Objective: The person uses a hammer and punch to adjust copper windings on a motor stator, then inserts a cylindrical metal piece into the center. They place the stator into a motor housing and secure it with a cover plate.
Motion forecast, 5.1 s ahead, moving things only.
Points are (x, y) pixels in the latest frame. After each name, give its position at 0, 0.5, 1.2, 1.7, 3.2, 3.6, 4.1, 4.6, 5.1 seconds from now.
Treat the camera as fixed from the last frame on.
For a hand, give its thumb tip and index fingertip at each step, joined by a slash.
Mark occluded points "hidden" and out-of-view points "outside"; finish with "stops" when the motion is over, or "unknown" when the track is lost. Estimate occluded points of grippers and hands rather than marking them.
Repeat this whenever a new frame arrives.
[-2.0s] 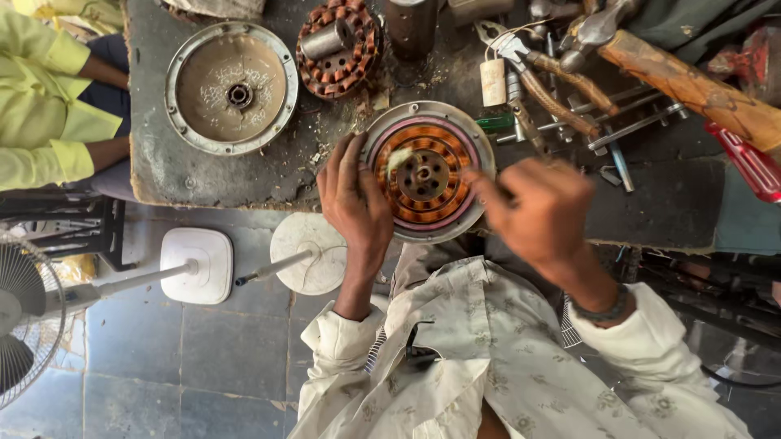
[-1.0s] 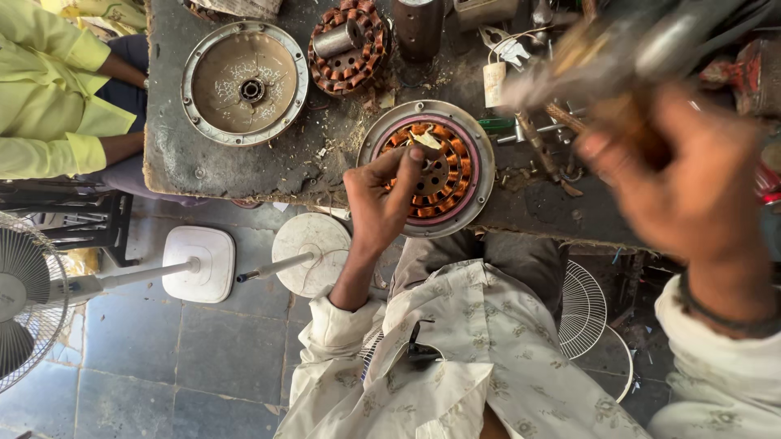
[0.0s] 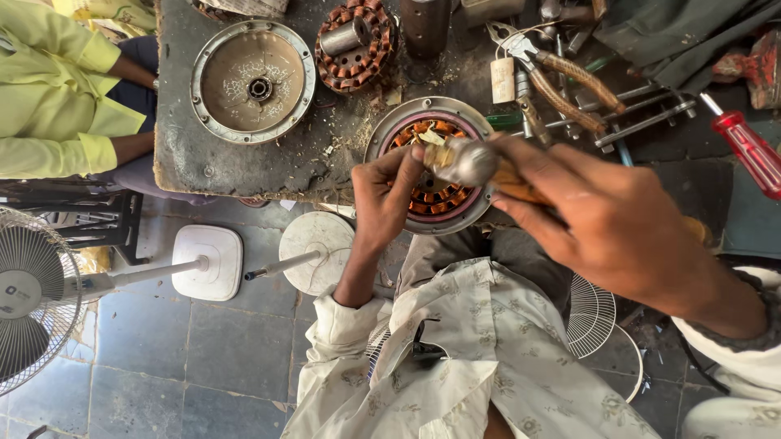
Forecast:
ball-peen hammer with wooden handle: (559, 195) (679, 112) (687, 97) (671, 111) stops
round brown cover plate with red sticker: (253, 82) (253, 82) (253, 82) (253, 82) (235, 62) (562, 57) (575, 63) (423, 133) (443, 146)
copper-wound stator with shaft and lead wires: (431, 167) (435, 167) (434, 166) (432, 167) (464, 167) (464, 167) (448, 156) hidden hidden
left hand: (422, 157)/(432, 157) (445, 173)/(428, 147) (435, 168)/(426, 147) (449, 170)/(419, 122) (177, 107)/(198, 108) (480, 112)/(475, 52) (444, 151)/(449, 138) (399, 168)/(386, 108) (438, 209)/(399, 121)
right hand: (508, 213)/(506, 145) (636, 107)/(659, 62) (620, 106)/(633, 72) (533, 180)/(543, 145) (522, 148)/(535, 78) (650, 26)/outside (634, 33)/(592, 12) (485, 67)/(463, 85) (464, 69)/(454, 65)

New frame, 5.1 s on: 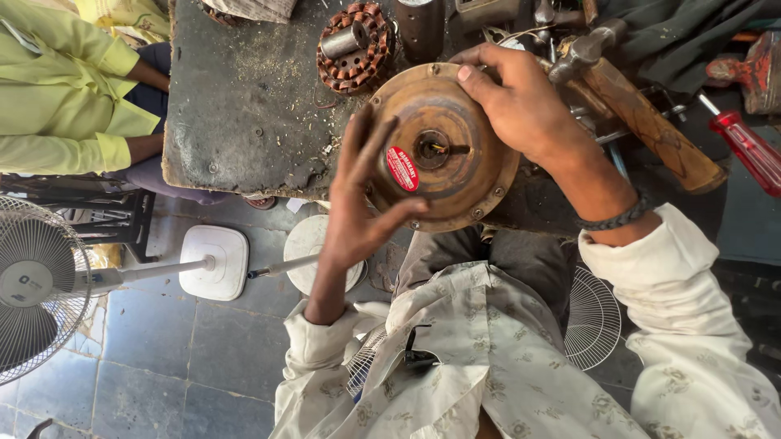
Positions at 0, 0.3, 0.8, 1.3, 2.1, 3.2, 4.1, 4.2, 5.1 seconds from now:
dark grey cloth: (677, 37) (677, 37) (666, 28) (611, 53) (507, 101) (451, 105) (492, 136) (497, 136) (765, 55)
left hand: (430, 210)/(392, 122) (442, 194)/(401, 114) (447, 198)/(407, 123) (455, 207)/(403, 112) (455, 202)/(401, 116) (457, 203)/(390, 110) (436, 179)/(389, 118) (430, 174)/(412, 128) (441, 215)/(427, 124)
right hand: (458, 72)/(449, 68) (459, 63)/(454, 56) (632, 45)/(677, 24) (581, 48)/(588, 14) (460, 157)/(447, 130) (434, 143)/(416, 136) (428, 187)/(423, 156) (421, 180)/(419, 146) (697, 74)/(727, 41)

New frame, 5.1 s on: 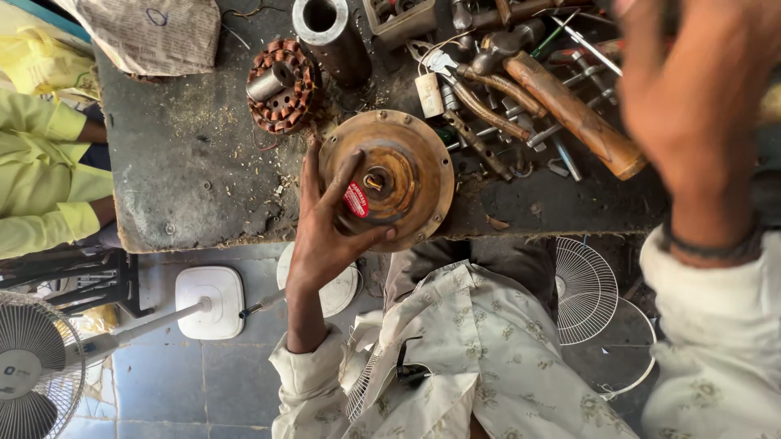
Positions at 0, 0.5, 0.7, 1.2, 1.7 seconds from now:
ball-peen hammer with wooden handle: (566, 109) (568, 106) (567, 108) (595, 57) (463, 171)
left hand: (393, 239)/(360, 154) (375, 234)/(371, 156) (405, 235)/(364, 143) (413, 232)/(368, 140) (414, 228)/(361, 139)
right hand: (610, 60)/(632, 23) (543, 119)/(570, 79) (550, 113)/(569, 76) (575, 74)/(585, 40) (464, 213)/(466, 140)

